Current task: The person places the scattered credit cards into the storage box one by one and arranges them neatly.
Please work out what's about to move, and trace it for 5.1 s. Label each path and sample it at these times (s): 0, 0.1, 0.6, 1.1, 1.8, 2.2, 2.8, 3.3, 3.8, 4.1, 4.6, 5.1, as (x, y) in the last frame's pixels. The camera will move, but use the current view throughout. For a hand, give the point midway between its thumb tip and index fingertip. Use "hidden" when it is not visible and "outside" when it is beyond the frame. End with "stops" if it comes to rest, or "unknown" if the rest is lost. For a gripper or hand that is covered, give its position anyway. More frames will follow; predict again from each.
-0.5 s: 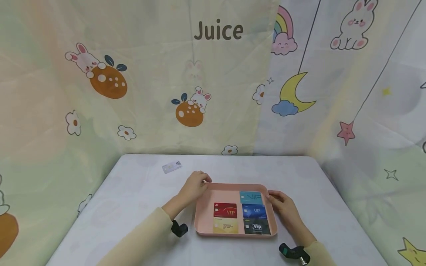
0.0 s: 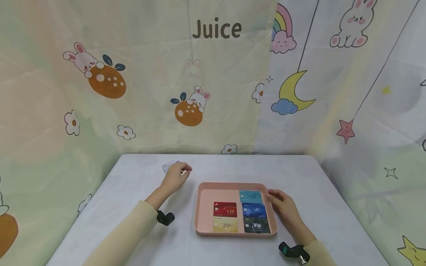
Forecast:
pale lavender-white card: (171, 167) (171, 167) (172, 167) (171, 166) (172, 166) (172, 166) (173, 169) (179, 169) (188, 168) (200, 170) (219, 182) (225, 191)
left hand: (191, 172) (188, 173) (166, 174) (162, 170) (164, 167) (165, 169) (164, 170) (170, 168) (180, 167) (192, 168) (211, 179) (219, 187)

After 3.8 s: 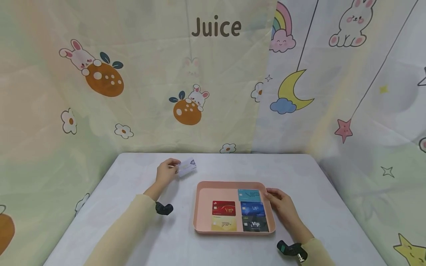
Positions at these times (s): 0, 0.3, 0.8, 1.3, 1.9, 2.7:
pale lavender-white card: (186, 167) (198, 169) (218, 181) (224, 190) (224, 191) (226, 194)
left hand: (179, 166) (191, 168) (210, 179) (218, 186) (219, 188) (230, 204)

